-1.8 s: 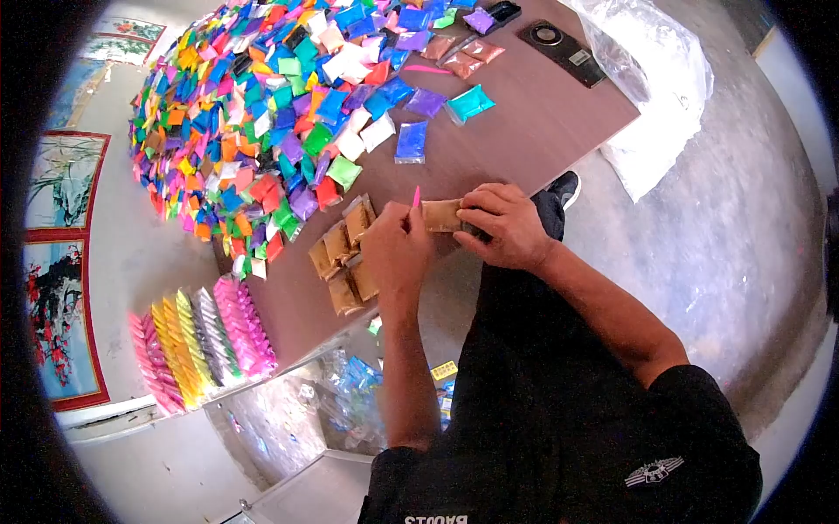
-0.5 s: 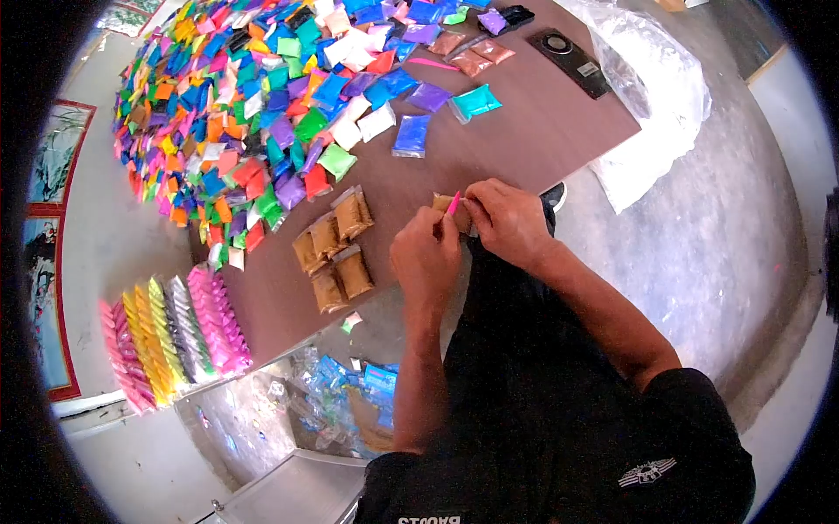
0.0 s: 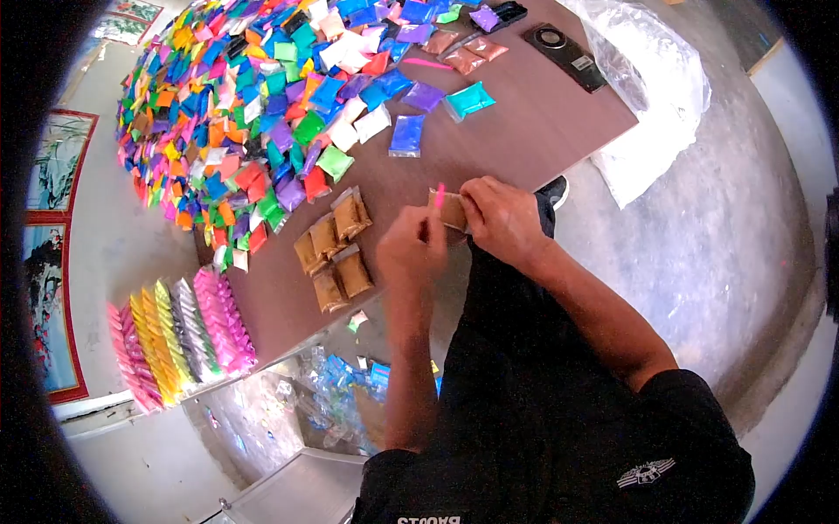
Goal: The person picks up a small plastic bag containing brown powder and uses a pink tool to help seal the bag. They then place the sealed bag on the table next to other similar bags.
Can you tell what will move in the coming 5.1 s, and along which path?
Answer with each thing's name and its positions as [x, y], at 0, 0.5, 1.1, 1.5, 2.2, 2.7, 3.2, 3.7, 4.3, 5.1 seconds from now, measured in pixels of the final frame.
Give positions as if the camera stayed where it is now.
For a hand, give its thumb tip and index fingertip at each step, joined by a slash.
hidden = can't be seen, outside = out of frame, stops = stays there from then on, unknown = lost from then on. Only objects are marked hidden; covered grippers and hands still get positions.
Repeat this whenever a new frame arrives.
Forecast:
pink plastic sculpting tool: [439, 202] [447, 216] [322, 271] [268, 296] [271, 287] [268, 285] [268, 283] [273, 287] [281, 285] [282, 284]
small bag of brown powder: [450, 210] [446, 208] [448, 209] [438, 213] [368, 262] [350, 271] stops
small bag of brown powder: hidden hidden hidden hidden hidden hidden hidden hidden outside [434, 94]
left hand: [435, 213]/[430, 220] [447, 227]/[441, 231] [325, 284]/[325, 286] [268, 295]/[274, 303] [276, 294]/[278, 296] [273, 293]/[275, 295] [273, 292]/[274, 295] [277, 293]/[278, 296] stops
right hand: [468, 202]/[471, 197] [468, 200]/[469, 196] [467, 198]/[464, 190] [438, 227]/[430, 198] [381, 276]/[359, 268] [369, 288]/[346, 283] [372, 282]/[344, 274] [417, 127]/[403, 114] outside [438, 99]/[439, 90]

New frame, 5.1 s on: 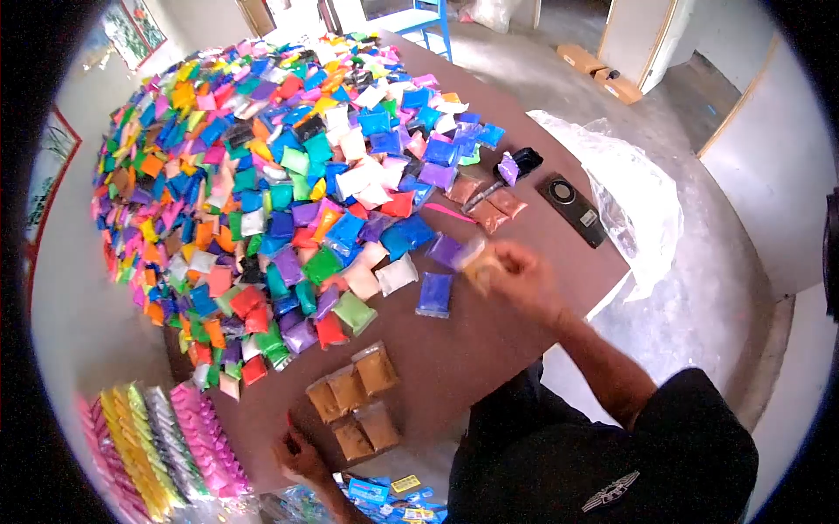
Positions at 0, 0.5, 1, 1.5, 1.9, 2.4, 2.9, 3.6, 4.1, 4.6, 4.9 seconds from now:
small bag of brown powder: [477, 263] [485, 333] [477, 350] [483, 352] [479, 354] [480, 344] [485, 349] [487, 359] [477, 358] [479, 349] [476, 341]
left hand: [288, 429]/[288, 434] [276, 444]/[281, 448] [478, 357]/[477, 348] [480, 354]/[478, 349] [483, 354]/[481, 352] [486, 355]/[481, 365] [479, 354]/[475, 365] [475, 357]/[476, 359] [484, 359]/[480, 354] [488, 356]/[477, 356] [477, 355]/[467, 351]
right hand: [482, 271]/[480, 258] [486, 341]/[484, 321] [484, 363]/[477, 340] [491, 347]/[484, 342] [488, 344]/[483, 340] [492, 336]/[485, 334] [493, 349]/[488, 342] [495, 347]/[492, 346] [493, 347]/[488, 343] [493, 338]/[490, 329] [481, 346]/[484, 329]

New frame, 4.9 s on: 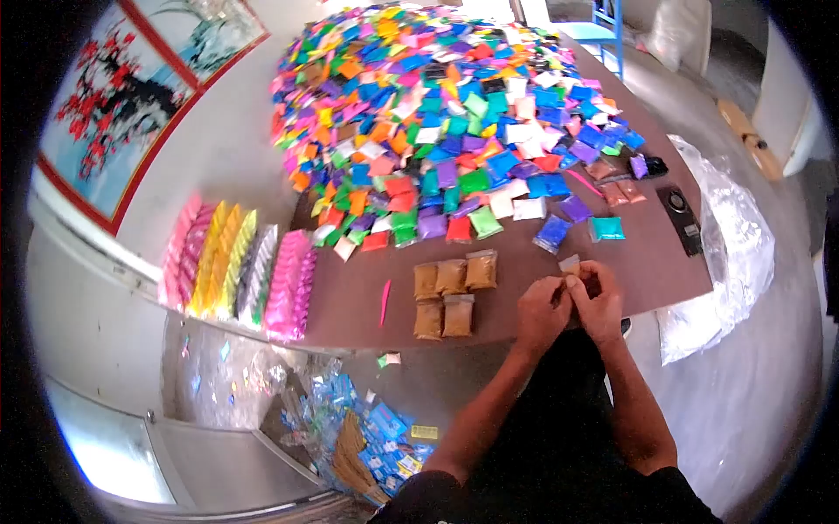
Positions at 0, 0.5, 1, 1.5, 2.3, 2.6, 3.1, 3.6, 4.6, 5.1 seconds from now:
small bag of brown powder: [570, 272] [565, 334] [515, 387] [504, 384] [508, 382] [504, 383] [506, 388] [509, 389] [506, 379] [508, 380]
left hand: [566, 285]/[560, 280] [556, 335]/[554, 325] [512, 381]/[513, 383] [497, 376]/[499, 376] [506, 384]/[506, 387] [503, 384]/[500, 383] [500, 380]/[499, 379] [506, 384]/[505, 383] [504, 384]/[503, 383] [500, 381]/[501, 382]
right hand: [573, 278]/[580, 265] [585, 328]/[571, 324] [528, 372]/[519, 374] [514, 370]/[509, 372] stops

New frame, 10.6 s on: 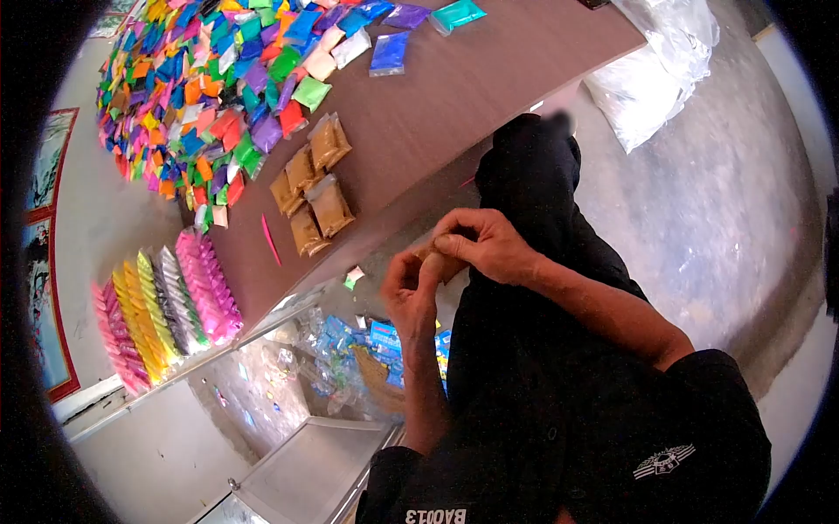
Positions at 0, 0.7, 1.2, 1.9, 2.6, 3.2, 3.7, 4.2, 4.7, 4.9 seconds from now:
small bag of brown powder: [439, 257] [441, 248] [442, 227] [427, 233] [435, 240] [434, 238] [433, 231] [434, 247] [438, 252] [440, 252]
left hand: [429, 254]/[431, 250] [443, 253]/[442, 245] [454, 244]/[453, 238] [432, 246]/[426, 247] [432, 245]/[432, 238] [435, 250]/[436, 245] [440, 251]/[438, 245] [425, 251]/[432, 243] stops
right hand: [439, 243]/[436, 246] [448, 234]/[441, 234] [455, 221]/[447, 224] [446, 237]/[444, 212] [449, 234]/[436, 232] [443, 230]/[433, 228] [443, 229]/[439, 229] [442, 243]/[436, 242] stops

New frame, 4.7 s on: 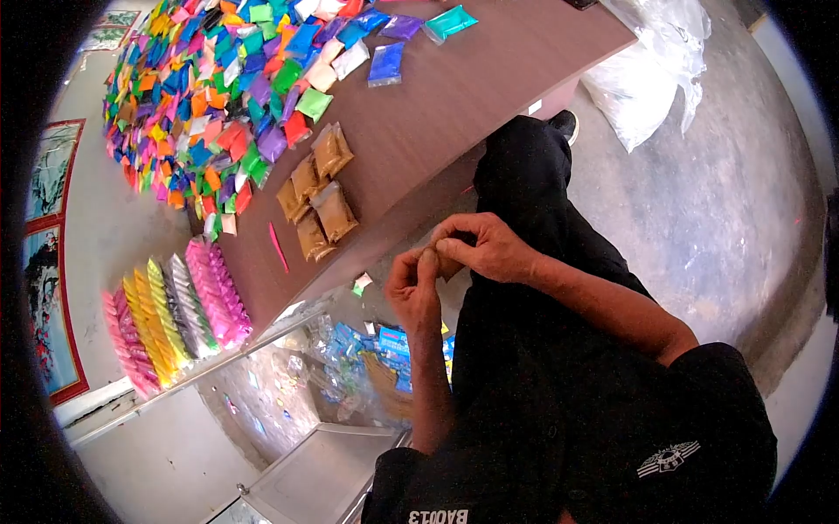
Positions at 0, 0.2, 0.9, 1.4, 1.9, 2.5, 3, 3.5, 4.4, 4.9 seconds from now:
small bag of brown powder: [438, 253] [440, 253] [435, 242] [435, 239] [433, 238] [438, 253] [440, 255] [434, 250] [410, 257] [405, 262]
left hand: [427, 252]/[432, 252] [429, 251]/[430, 248] [446, 256]/[449, 257] [446, 253]/[445, 246] [440, 257]/[437, 247] [430, 255]/[434, 250] [428, 251]/[430, 248] [429, 251]/[435, 249] [413, 272]/[418, 267] [402, 276]/[408, 273]
right hand: [441, 246]/[434, 248] [442, 242]/[436, 244] [444, 238]/[436, 237] [445, 236]/[437, 234] [444, 241]/[439, 240] [441, 246]/[435, 245] [445, 245]/[439, 242] [440, 241]/[435, 237] [411, 253]/[408, 246] [406, 260]/[403, 252]

